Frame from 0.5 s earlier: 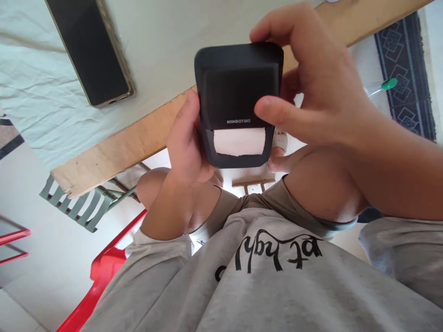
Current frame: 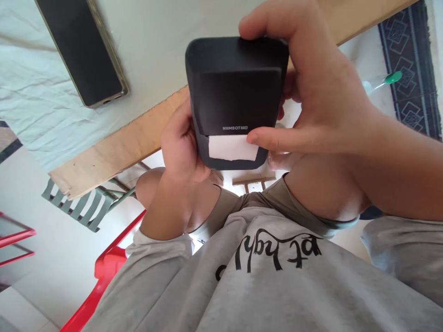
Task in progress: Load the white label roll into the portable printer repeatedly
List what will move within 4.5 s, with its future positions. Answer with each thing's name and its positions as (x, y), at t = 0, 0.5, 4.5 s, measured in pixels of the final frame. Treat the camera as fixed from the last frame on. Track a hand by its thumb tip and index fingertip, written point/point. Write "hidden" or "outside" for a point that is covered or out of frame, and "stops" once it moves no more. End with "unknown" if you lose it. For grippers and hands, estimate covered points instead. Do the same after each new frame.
black portable label printer: (236, 101) (250, 84) (256, 140)
white label roll: (233, 148) (258, 134) (258, 161)
left hand: (206, 93)/(213, 106) (200, 95)/(222, 98) unknown
right hand: (240, 121)/(222, 38) (251, 97)/(250, 9) (262, 155)/(253, 110)

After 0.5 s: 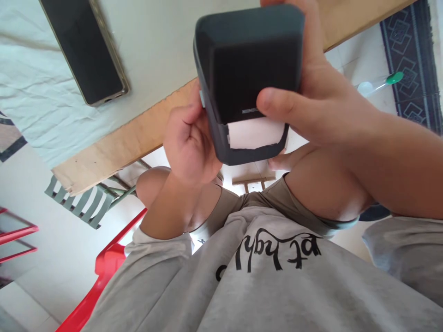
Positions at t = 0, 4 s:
black portable label printer: (248, 83) (256, 140)
white label roll: (255, 133) (257, 160)
right hand: (247, 95)/(248, 9) (260, 154)/(253, 109)

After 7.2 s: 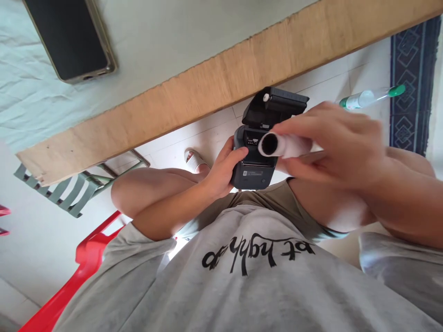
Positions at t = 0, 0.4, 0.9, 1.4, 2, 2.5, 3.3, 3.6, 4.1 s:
black portable label printer: (258, 152) (259, 149) (274, 154) (271, 148) (272, 149) (273, 151) (267, 159) (268, 159) (271, 156)
white label roll: (284, 145) (260, 146) (272, 160) (268, 149) (271, 161) (270, 163) (263, 184) (263, 184) (268, 179)
left hand: (252, 141)/(247, 141) (250, 137)/(250, 138) (270, 172)/(261, 135) (272, 162)/(258, 132) (271, 170)/(260, 125) (268, 170)/(260, 122) (262, 169)/(264, 131) (263, 166)/(263, 129) (251, 140)/(253, 146)
right hand: (275, 151)/(267, 125) (267, 149)/(269, 144) (336, 126)/(291, 140) (269, 170)/(268, 161) (298, 166)/(291, 157) (346, 108)/(328, 74) (268, 169)/(254, 123) (268, 166)/(251, 120) (274, 166)/(256, 117)

